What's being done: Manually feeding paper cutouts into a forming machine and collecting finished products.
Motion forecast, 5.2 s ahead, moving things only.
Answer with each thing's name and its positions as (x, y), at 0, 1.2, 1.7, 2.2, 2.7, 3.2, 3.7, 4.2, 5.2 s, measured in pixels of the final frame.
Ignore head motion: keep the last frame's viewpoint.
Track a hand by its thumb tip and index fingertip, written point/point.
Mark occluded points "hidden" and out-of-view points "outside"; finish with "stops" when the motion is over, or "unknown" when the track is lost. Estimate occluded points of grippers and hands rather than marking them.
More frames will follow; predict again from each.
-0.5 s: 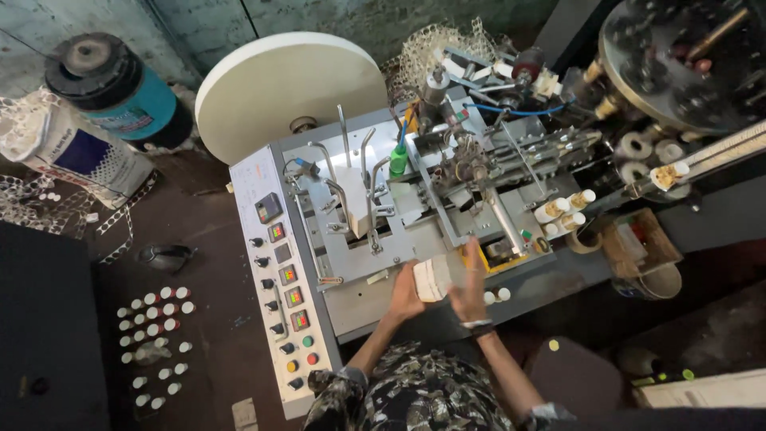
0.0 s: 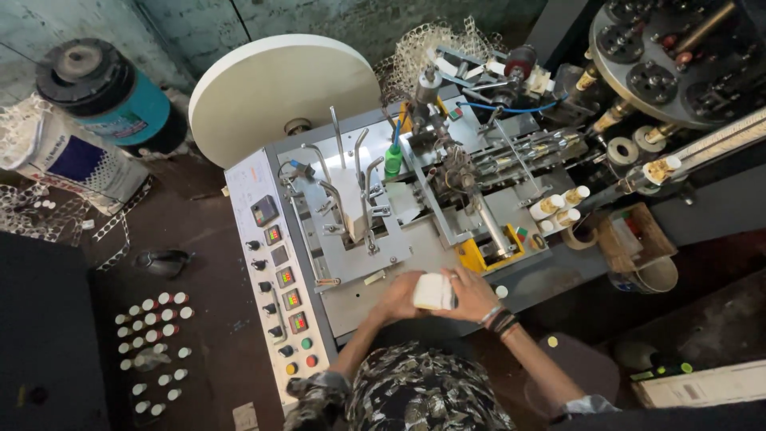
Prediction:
stack of white paper cup cutouts: (433, 291) (443, 294) (419, 317) (442, 292) (435, 277) (428, 274) (428, 277) stops
left hand: (428, 303)/(426, 277) (457, 295)/(444, 264) (431, 272)/(449, 286) (424, 311)/(441, 268) (427, 298)/(424, 253) (437, 294)/(421, 260) (435, 292)/(418, 264) (423, 292)/(417, 266) (430, 290)/(416, 259)
right hand: (433, 311)/(442, 263) (427, 319)/(430, 301) (425, 348)/(439, 305) (445, 311)/(447, 276) (450, 298)/(456, 261) (447, 302)/(460, 270) (442, 309)/(443, 294) (482, 286)/(481, 277) (431, 279)/(438, 246)

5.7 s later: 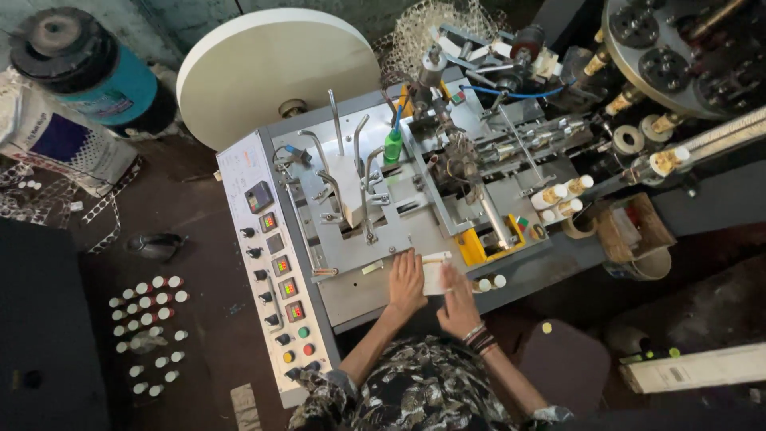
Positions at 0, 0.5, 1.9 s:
stack of white paper cup cutouts: (433, 273) (428, 274) (378, 128)
left hand: (419, 291)/(418, 257) (438, 289)/(426, 256) (358, 278)/(333, 262)
right hand: (440, 309)/(438, 269) (431, 294)/(460, 250) (411, 148)/(392, 147)

